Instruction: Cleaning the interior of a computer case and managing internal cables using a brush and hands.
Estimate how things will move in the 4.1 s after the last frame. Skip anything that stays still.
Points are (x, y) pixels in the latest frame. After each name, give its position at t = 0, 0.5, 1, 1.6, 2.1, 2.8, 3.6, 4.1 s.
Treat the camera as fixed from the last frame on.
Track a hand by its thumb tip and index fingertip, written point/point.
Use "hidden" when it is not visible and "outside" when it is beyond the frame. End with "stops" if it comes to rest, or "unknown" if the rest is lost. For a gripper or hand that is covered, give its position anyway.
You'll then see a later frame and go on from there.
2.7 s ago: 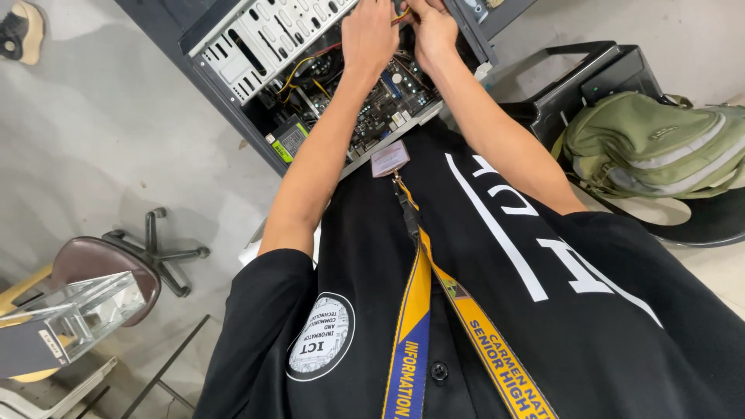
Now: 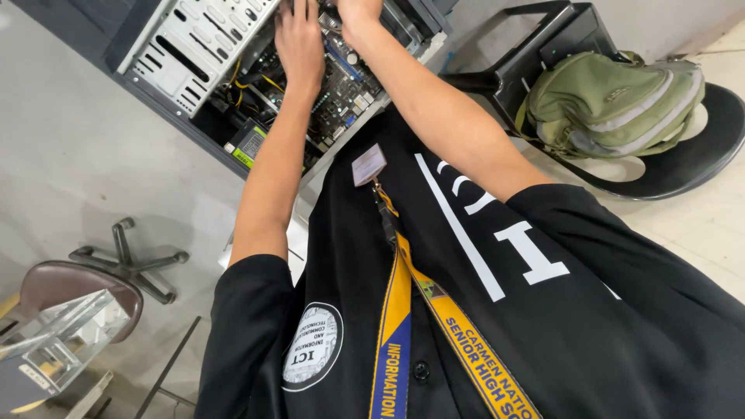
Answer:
bundle of yellow, red and black power wires: (326, 9) (313, 17) (300, 25) (288, 15) (289, 17) (287, 21) (301, 34) (301, 34)

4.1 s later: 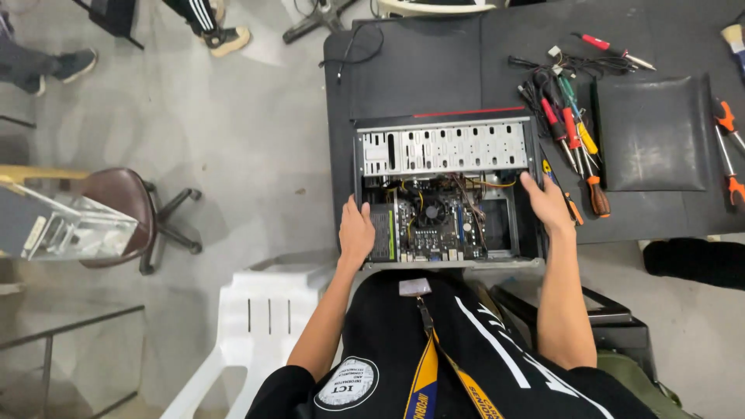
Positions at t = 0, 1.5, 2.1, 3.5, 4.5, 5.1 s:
black flat SATA cable: (363, 54) (343, 78) (407, 97) (507, 201) (506, 235) (669, 365)
paintbrush with blue and yellow handle: (547, 172) (547, 172) (547, 172) (547, 172) (547, 172) (607, 177)
left hand: (363, 203)/(353, 197) (348, 88)/(340, 88) (368, 109)/(370, 92) (482, 204)/(488, 182) (521, 218)/(525, 207) (704, 412)/outside
right hand: (524, 175)/(536, 176) (529, 180)/(537, 178) (537, 186)/(531, 192) (572, 190)/(574, 184) (551, 217)/(566, 211) (623, 188)/(623, 193)

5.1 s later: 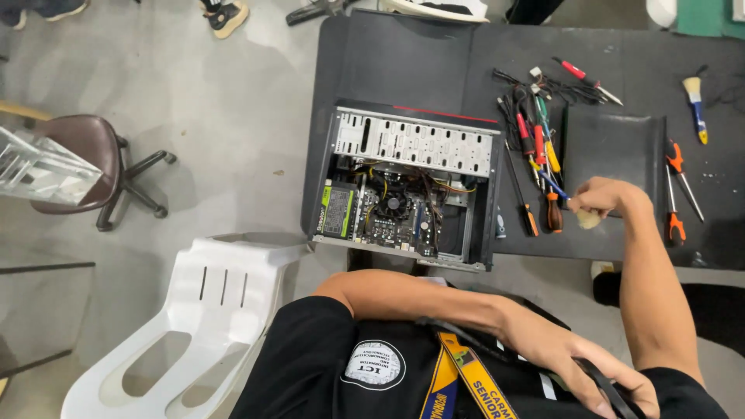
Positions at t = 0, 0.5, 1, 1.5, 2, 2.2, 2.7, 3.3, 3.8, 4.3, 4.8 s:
black flat SATA cable: (582, 368) (532, 294) (445, 187) (413, 177) (408, 177) (413, 178) (480, 178) (512, 117) (452, 165) (426, 191) (432, 189)
paintbrush with blue and yellow handle: (566, 198) (619, 153) (525, 176) (472, 168) (456, 159) (471, 160) (547, 170) (530, 184) (503, 179) (502, 184) (489, 171)
left hand: (605, 414)/outside (544, 318)/(598, 313) (444, 113)/(476, 99) (414, 111)/(432, 103) (426, 116)/(442, 113) (434, 115)/(451, 113) (502, 120)/(506, 100) (488, 109)/(528, 87) (457, 97)/(496, 95) (463, 90)/(483, 97) (451, 88)/(482, 94)
right hand: (577, 210)/(578, 215) (561, 165)/(569, 148) (457, 155)/(465, 142) (436, 138)/(428, 140) (419, 121)/(424, 120) (439, 123)/(435, 122) (508, 137)/(506, 139) (476, 163)/(490, 154) (455, 155)/(459, 158) (441, 159)/(450, 158) (462, 129)/(458, 139)

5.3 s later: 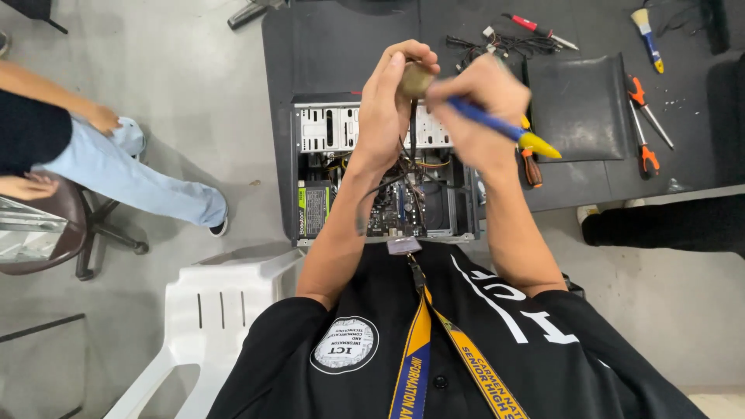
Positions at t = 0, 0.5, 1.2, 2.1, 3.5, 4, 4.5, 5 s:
black flat SATA cable: (412, 134) (390, 117) (399, 94) (379, 80) (401, 77) (407, 63) (398, 74) (403, 81)
paintbrush with blue and yellow handle: (480, 116) (484, 144) (461, 133) (448, 141) (488, 127) (493, 139) (561, 112) (622, 136)
left hand: (398, 58)/(425, 54) (377, 40)/(403, 37) (406, 39)/(423, 24) (378, 42)/(407, 36) (400, 49)/(428, 37) (422, 58)/(453, 40) (396, 70)/(432, 47) (394, 75)/(425, 54)
right hand: (435, 100)/(432, 114) (414, 140)/(428, 141) (406, 130)/(400, 125) (389, 140)/(397, 127) (437, 84)/(442, 85) (437, 91)/(437, 93) (537, 52)/(533, 58) (546, 84)/(552, 100)

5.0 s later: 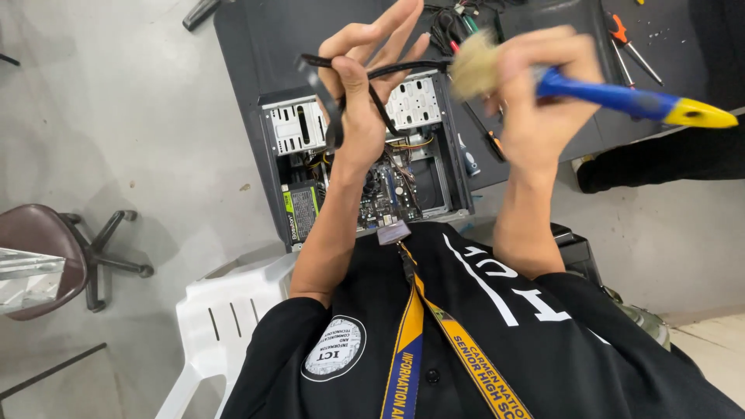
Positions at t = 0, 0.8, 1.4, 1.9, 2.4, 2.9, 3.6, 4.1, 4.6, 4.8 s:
black flat SATA cable: (355, 72) (354, 72) (349, 72) (383, 80) (310, 44) (386, 44) (333, 29) (340, 58) (321, 54) (346, 48)
paintbrush with blue and yellow handle: (600, 94) (517, 85) (515, 75) (494, 104) (577, 94) (542, 126) (550, 95) (468, 90) (535, 89) (467, 107)
left hand: (343, 68)/(373, 39) (356, 49)/(380, 27) (399, 63)/(396, 51) (395, 48)/(403, 35) (404, 42)/(422, 48) (423, 8)/(421, 30) (387, 8)/(404, 10) (377, 41)/(399, 2) (340, 29)/outside (366, 23)/outside
right hand: (511, 49)/(519, 65) (447, 66)/(444, 55) (435, 58)/(436, 53) (427, 54)/(431, 42) (513, 39)/(503, 41) (430, 111)/(422, 117) (451, 86)/(453, 84) (402, 53)/(403, 65) (489, 28)/(486, 30) (421, 60)/(421, 66)

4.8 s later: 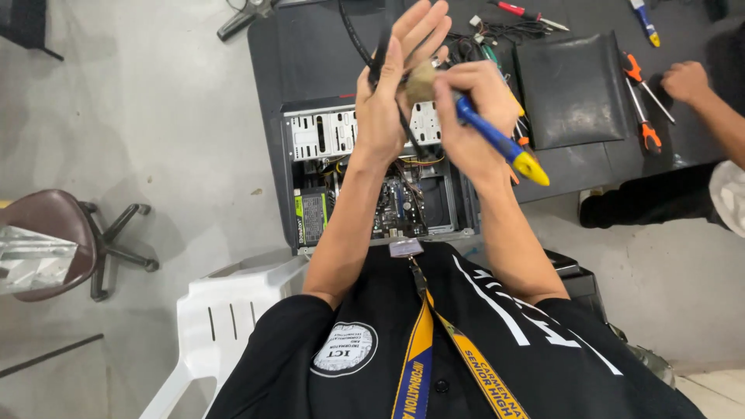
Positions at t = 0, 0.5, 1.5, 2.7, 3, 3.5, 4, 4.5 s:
black flat SATA cable: (372, 63) (350, 68) (354, 77) (353, 82) (353, 81) (317, 63) (346, 64) (361, 75)
paintbrush with blue and yellow handle: (482, 126) (580, 118) (593, 146) (557, 110) (565, 89) (499, 133) (436, 99) (489, 107)
left hand: (394, 42)/(425, 7) (427, 64)/(423, 41) (443, 97)/(443, 81) (424, 80)/(428, 63) (415, 79)/(411, 64) (332, 19)/(328, 1) (340, 18)/outside (336, 37)/(381, 92)
right hand: (442, 79)/(441, 85) (546, 59)/(552, 56) (493, 80)/(492, 115) (450, 56)/(477, 99) (493, 35)/(524, 48) (426, 114)/(423, 137) (402, 105)/(398, 122) (454, 106)/(425, 129)

